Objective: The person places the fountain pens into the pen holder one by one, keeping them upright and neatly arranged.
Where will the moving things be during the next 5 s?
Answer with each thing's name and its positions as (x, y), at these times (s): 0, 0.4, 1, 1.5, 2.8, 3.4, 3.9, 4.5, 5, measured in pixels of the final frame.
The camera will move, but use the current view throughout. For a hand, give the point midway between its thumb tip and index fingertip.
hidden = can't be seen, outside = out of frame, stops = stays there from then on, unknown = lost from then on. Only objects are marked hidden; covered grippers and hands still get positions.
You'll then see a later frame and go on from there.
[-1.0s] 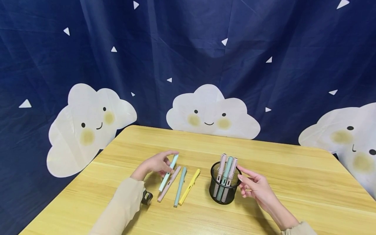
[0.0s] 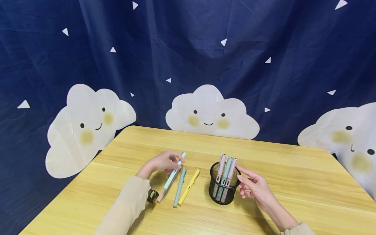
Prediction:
light blue fountain pen: (175, 171) (179, 169) (187, 166) (192, 165) (209, 155) (214, 151) (216, 156) (218, 163) (218, 166)
left hand: (181, 167) (185, 164) (192, 161) (198, 159) (215, 146) (216, 136) (219, 141) (223, 149) (223, 152)

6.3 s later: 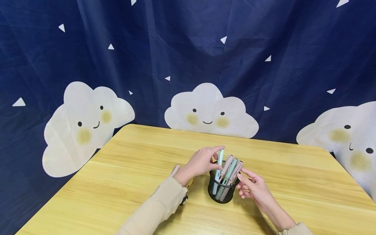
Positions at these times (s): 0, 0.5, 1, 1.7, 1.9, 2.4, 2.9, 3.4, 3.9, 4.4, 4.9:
left hand: (223, 158) (223, 161) (221, 160) (217, 160) (216, 160) (210, 158) (202, 157) (194, 156) (185, 154) (178, 154) (174, 155)

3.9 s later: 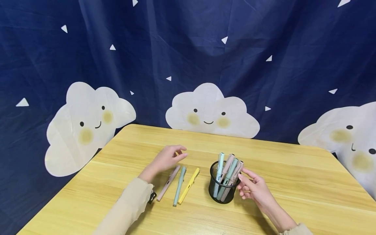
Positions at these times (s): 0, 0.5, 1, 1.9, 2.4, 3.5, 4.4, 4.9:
left hand: (186, 154) (179, 153) (174, 154) (175, 165) (176, 170) (176, 174) stops

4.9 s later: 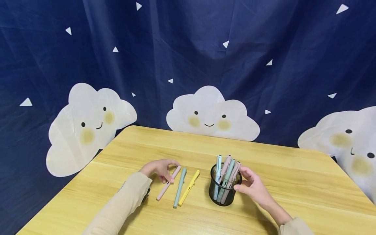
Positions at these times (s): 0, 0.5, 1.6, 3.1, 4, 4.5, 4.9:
pale pink fountain pen: (169, 183) (168, 183) (169, 178) (188, 166) (199, 163) (205, 159) (211, 157)
left hand: (176, 175) (176, 175) (177, 170) (196, 156) (207, 151) (211, 147) (216, 144)

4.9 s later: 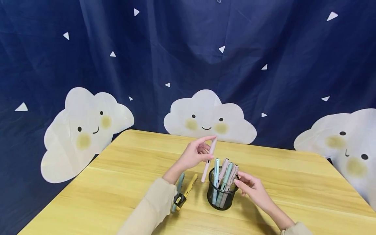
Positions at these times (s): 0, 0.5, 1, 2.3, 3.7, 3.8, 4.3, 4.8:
pale pink fountain pen: (209, 160) (213, 156) (215, 161) (218, 177) (221, 182) stops
left hand: (214, 147) (217, 143) (219, 149) (217, 160) (221, 162) (220, 161) (211, 161) (200, 162)

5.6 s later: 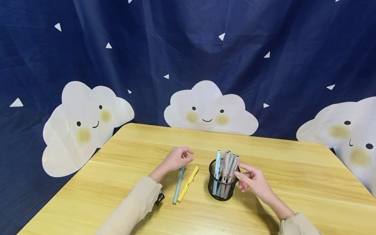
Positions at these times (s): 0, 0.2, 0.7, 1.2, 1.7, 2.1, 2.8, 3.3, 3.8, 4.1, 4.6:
sage green fountain pen: (179, 185) (179, 185) (179, 185) (179, 185) (179, 185) (179, 184) (177, 183) (177, 184) (179, 182) (180, 180) (183, 177)
left hand: (192, 157) (190, 158) (186, 159) (183, 163) (183, 169) (185, 171) (184, 173) (183, 173) (185, 171) (186, 170) (188, 166)

